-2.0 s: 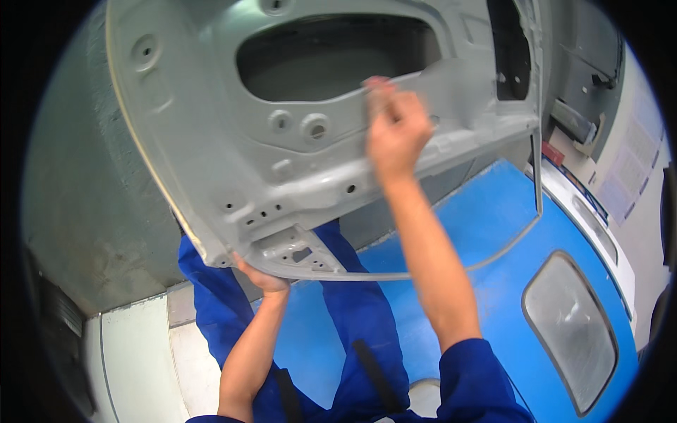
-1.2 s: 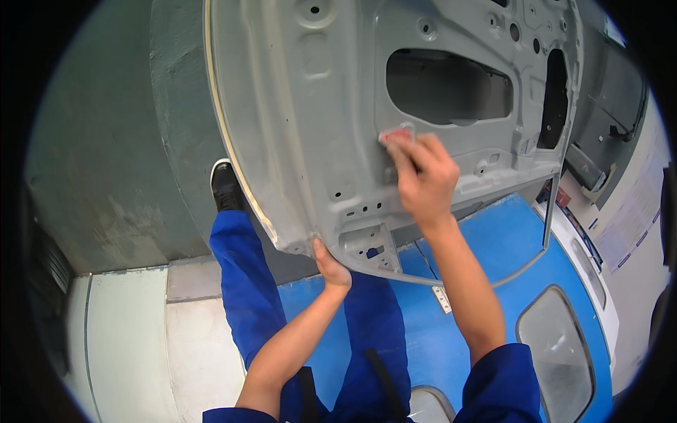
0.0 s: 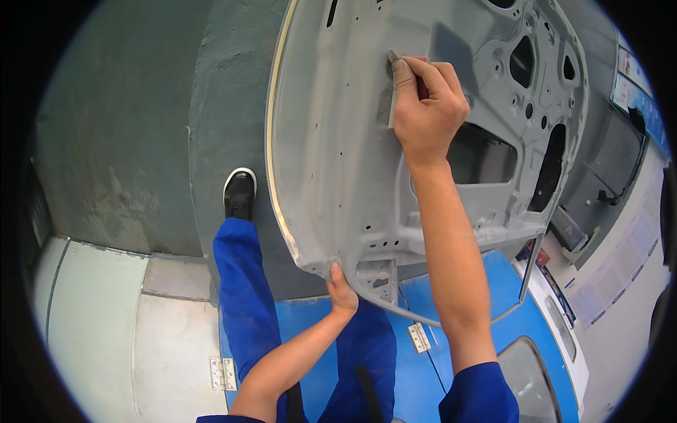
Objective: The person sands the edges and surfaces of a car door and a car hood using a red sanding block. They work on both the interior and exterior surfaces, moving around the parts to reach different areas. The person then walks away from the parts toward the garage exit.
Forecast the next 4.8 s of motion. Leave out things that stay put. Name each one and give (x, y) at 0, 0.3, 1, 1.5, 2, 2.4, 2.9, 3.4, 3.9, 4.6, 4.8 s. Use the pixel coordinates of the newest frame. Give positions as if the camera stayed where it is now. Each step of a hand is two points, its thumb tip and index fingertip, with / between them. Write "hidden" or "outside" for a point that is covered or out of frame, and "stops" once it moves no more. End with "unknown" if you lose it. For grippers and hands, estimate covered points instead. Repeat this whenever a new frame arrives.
red sanding block: (407, 70) (398, 98) (411, 112) (353, 75) (336, 77) (288, 201) (295, 75) (315, 262) (286, 216) (276, 177) (289, 65)
left hand: (326, 264)/(339, 251) (335, 261)/(347, 251) (344, 258)/(356, 250) (354, 256)/(361, 254) (312, 244)/(321, 238) (282, 221)/(307, 215) (274, 223)/(306, 213) (258, 224)/(302, 213) (262, 225)/(304, 215) (269, 223)/(306, 215) (276, 225)/(309, 217)
right hand: (405, 77)/(404, 67) (397, 100)/(396, 93) (400, 81)/(405, 83) (362, 92)/(356, 86) (335, 85)/(335, 83) (283, 190)/(288, 189) (286, 53)/(296, 57) (301, 236)/(310, 239) (281, 207)/(287, 207) (272, 161)/(278, 163) (282, 53)/(293, 55)

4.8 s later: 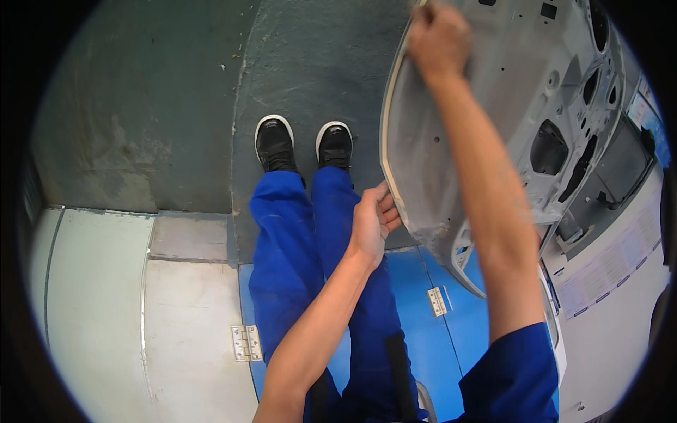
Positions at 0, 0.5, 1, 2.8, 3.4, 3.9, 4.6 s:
red sanding block: (418, 19) (401, 65) (370, 93) hidden hidden hidden hidden
left hand: (381, 186)/(403, 179) (385, 185)/(393, 195) unknown
right hand: (417, 5)/(422, 11) (391, 69)/(400, 59) (355, 102)/(376, 78) unknown

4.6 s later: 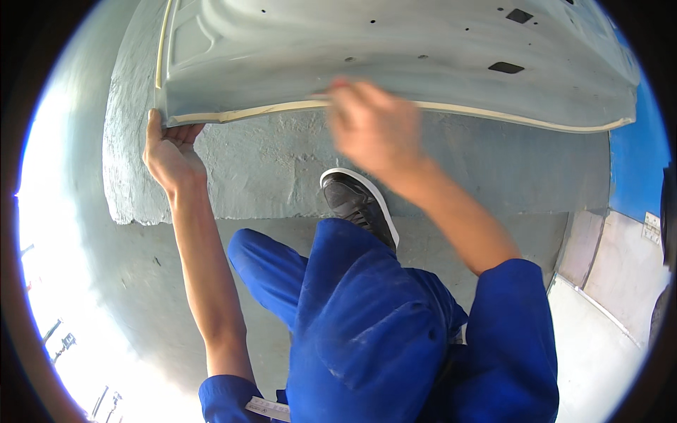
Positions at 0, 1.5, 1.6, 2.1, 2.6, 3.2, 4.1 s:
red sanding block: (336, 90) (211, 104) (173, 96) (200, 105) (179, 104) (216, 105) (207, 106)
left hand: (152, 115)/(174, 104) (163, 106)/(189, 98) (162, 108)/(185, 99) (164, 111)/(184, 106) (165, 111)/(189, 102) (164, 131)/(187, 113) (149, 136)/(191, 111)
right hand: (341, 105)/(341, 94) (207, 108)/(210, 106) (179, 103)/(181, 100) (197, 114)/(197, 107) (191, 113)/(190, 108) (219, 113)/(217, 108) (221, 124)/(204, 115)

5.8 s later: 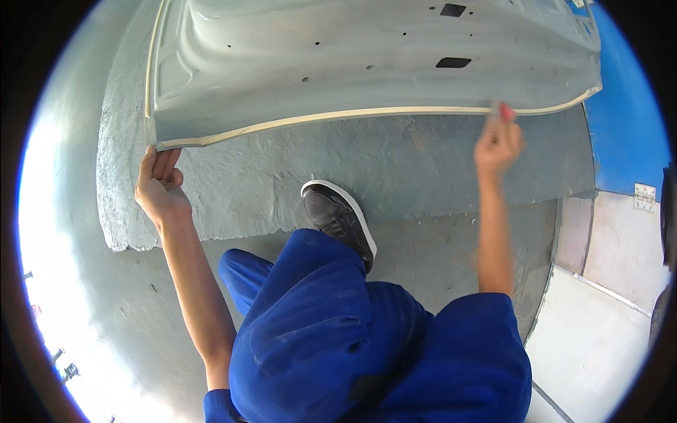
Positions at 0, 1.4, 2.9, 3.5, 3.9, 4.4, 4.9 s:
red sanding block: (504, 113) (272, 103) (169, 97) (165, 89) (159, 52) outside (195, 96)
left hand: (151, 148)/(160, 142) (168, 137)/(185, 131) (189, 143)/(200, 150) (194, 150)/(198, 164) (197, 155)/(200, 169) (197, 153)/(199, 171) (194, 147)/(201, 160)
right hand: (490, 120)/(492, 102) (271, 137)/(253, 90) (180, 84)/(164, 88) (181, 89)/(164, 98) (171, 47)/(165, 55) outside (210, 99)/(206, 108)

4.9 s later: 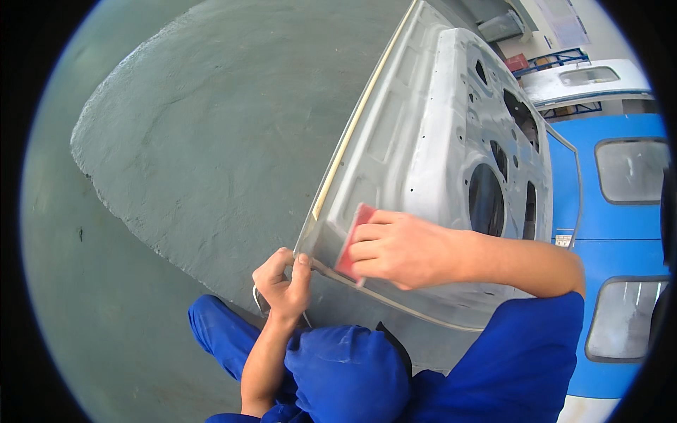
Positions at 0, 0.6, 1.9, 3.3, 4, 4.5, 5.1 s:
red sanding block: (358, 243) (427, 73) (450, 277) (464, 118) (455, 272) (490, 154) (497, 159)
left hand: (302, 256)/(297, 267) (299, 264)/(292, 277) (261, 247)/(267, 264) (262, 262)/(268, 270) (254, 260)/(263, 265) (258, 260)/(264, 270) (258, 254)/(266, 268)
right hand: (375, 271)/(367, 272) (434, 87)/(432, 84) (434, 297)/(452, 270) (454, 152)/(446, 124) (448, 293)/(447, 256) (487, 173)/(487, 150) (498, 178)/(493, 157)

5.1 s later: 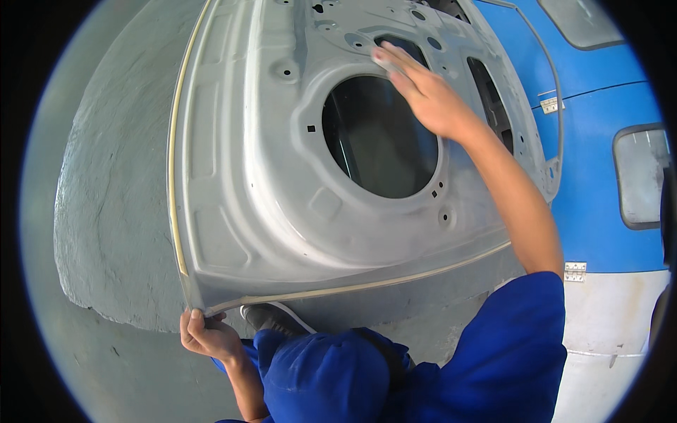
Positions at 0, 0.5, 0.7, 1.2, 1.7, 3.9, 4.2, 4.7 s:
red sanding block: (383, 57) (329, 200) (333, 172) (364, 175) (403, 273) (450, 242) hidden hidden
left hand: (192, 311)/(207, 316) (195, 307)/(210, 310) (193, 307)/(208, 314) (193, 300)/(208, 311) (186, 293)/(201, 302) (173, 276)/(186, 280) (172, 277)/(186, 281) (171, 288)/(188, 296)
right hand: (395, 79)/(379, 58) (340, 234)/(313, 182) (344, 215)/(331, 158) (371, 199)/(366, 178) (409, 285)/(396, 272) (451, 247)/(473, 247) (434, 223)/(452, 216) (423, 228)/(424, 222)

